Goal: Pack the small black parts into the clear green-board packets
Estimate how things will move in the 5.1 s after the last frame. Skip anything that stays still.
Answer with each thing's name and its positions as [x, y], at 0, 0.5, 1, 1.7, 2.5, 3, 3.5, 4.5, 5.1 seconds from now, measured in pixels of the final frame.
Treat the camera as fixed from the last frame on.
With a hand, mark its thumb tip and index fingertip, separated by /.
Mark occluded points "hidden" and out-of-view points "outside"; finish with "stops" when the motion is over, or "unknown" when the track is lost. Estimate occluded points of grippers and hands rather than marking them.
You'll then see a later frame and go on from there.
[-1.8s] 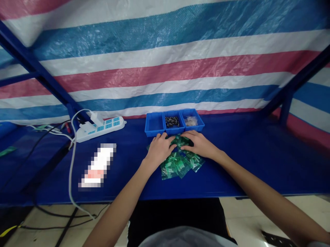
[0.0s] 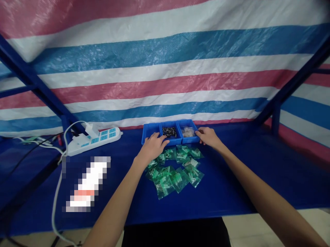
small blue plastic bin: [188, 131] [191, 125] [178, 135] [180, 136] [180, 135] [179, 136] [174, 135] [183, 131] [187, 129]
bunch of clear packets: [188, 132] [190, 128] [177, 139] [179, 142] [165, 159] [170, 167] stops
left hand: [168, 141]/[166, 137] [178, 138]/[174, 123] [181, 148]/[177, 131] [176, 137]/[172, 139] [174, 148]/[166, 153] [175, 146]/[170, 143] [178, 150]/[178, 144] [177, 149]/[174, 139] [175, 142]/[178, 142]
right hand: [195, 133]/[196, 136] [200, 129]/[200, 133] [185, 139]/[192, 138] [185, 137]/[190, 132] [187, 138]/[192, 130] [188, 140]/[192, 128] [183, 144]/[188, 131] [192, 138]/[197, 124] [196, 134]/[203, 121]

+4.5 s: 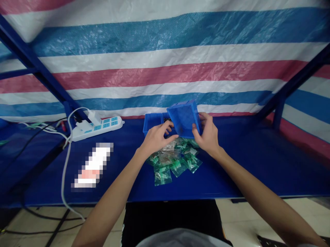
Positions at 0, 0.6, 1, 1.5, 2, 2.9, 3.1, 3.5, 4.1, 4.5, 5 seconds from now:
small blue plastic bin: [184, 119] [189, 116] [199, 115] [190, 120] [189, 121] [194, 117] stops
small blue plastic bin: [172, 122] [172, 122] [172, 122] [172, 122] [172, 122] [171, 123] [171, 123] [175, 117] [187, 125] [178, 130] [178, 130]
heap of small black parts: [171, 122] [171, 122] [171, 122] [171, 122] [171, 122] [170, 122] [171, 123] [174, 117] [188, 134] [179, 135] [179, 138]
left hand: [178, 137]/[175, 128] [176, 129]/[178, 130] [180, 138]/[181, 134] [179, 137]/[182, 133] [164, 130]/[168, 129] [167, 133]/[167, 131] [168, 132]/[168, 131] [171, 130]/[170, 129] [173, 156]/[174, 147] [170, 156]/[168, 154] [172, 158]/[175, 152]
right hand: [193, 127]/[198, 114] [197, 123]/[205, 110] [204, 118]/[207, 116] [199, 120]/[198, 117] [198, 122]/[197, 116] [186, 130]/[181, 130] [186, 129]/[182, 128] [192, 119]/[187, 121] [191, 124]/[188, 122] [182, 131]/[186, 119] [183, 133]/[187, 118]

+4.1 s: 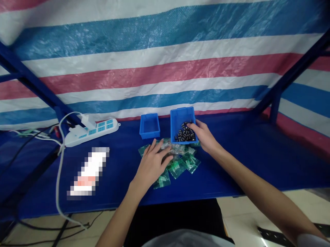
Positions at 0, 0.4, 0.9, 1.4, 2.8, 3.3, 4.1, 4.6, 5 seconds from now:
small blue plastic bin: [184, 126] [174, 131] [174, 131] [169, 130] [168, 119] [166, 122] stops
heap of small black parts: [185, 134] [175, 135] [176, 139] [170, 149] [173, 150] stops
left hand: [171, 157]/[171, 147] [168, 157]/[166, 155] [170, 159]/[173, 153] [168, 158]/[165, 146] [164, 128]/[163, 129] [162, 131]/[163, 128] stops
right hand: [188, 123]/[185, 121] [179, 131]/[183, 119] [180, 133]/[184, 117] [178, 140]/[180, 119] [191, 122]/[187, 121] [189, 128]/[185, 127] [188, 128]/[183, 127] stops

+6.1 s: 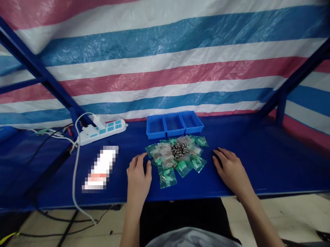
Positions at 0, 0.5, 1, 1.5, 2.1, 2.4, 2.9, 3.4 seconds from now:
clear green-board packet: [168, 178] [168, 178] [167, 178] [164, 178] [179, 128] stops
left hand: [148, 161]/[147, 154] [147, 164]/[150, 153] [170, 183]/[164, 168] [161, 185]/[161, 179] [175, 125]/[173, 135] [169, 130]/[175, 120] [176, 133]/[175, 133] [179, 136]/[176, 122]
right hand: [214, 157]/[213, 151] [213, 157]/[212, 151] [211, 164]/[206, 155] [207, 169]/[200, 160] [181, 131]/[180, 131] [184, 128]/[183, 127] [183, 132]/[180, 131] [183, 130]/[189, 135]

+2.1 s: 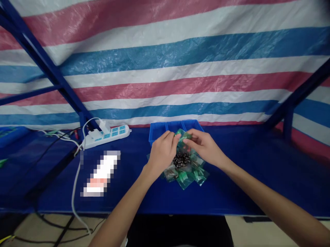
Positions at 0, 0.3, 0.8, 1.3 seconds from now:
left hand: [178, 135]/[176, 144] [172, 138]/[178, 129] [179, 142]/[178, 142] [182, 145]/[179, 131]
right hand: [184, 141]/[183, 140] [187, 137]/[186, 136] [186, 141]/[183, 140] [186, 140]/[192, 145]

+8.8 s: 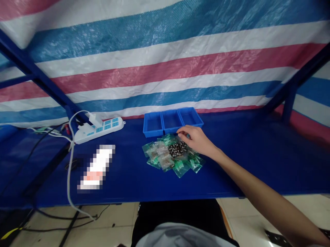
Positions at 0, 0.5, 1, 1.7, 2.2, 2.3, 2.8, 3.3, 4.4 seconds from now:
clear green-board packet: hidden hidden hidden [174, 133] [175, 134] [175, 134] [176, 130] [174, 130] [158, 121]
right hand: [180, 134]/[176, 135] [178, 136]/[174, 134] [182, 132]/[178, 131] [178, 133]/[181, 134] [181, 130]/[178, 130] [180, 131]/[177, 130] [178, 133]/[184, 137] [179, 133]/[178, 133] [178, 137]/[173, 133]

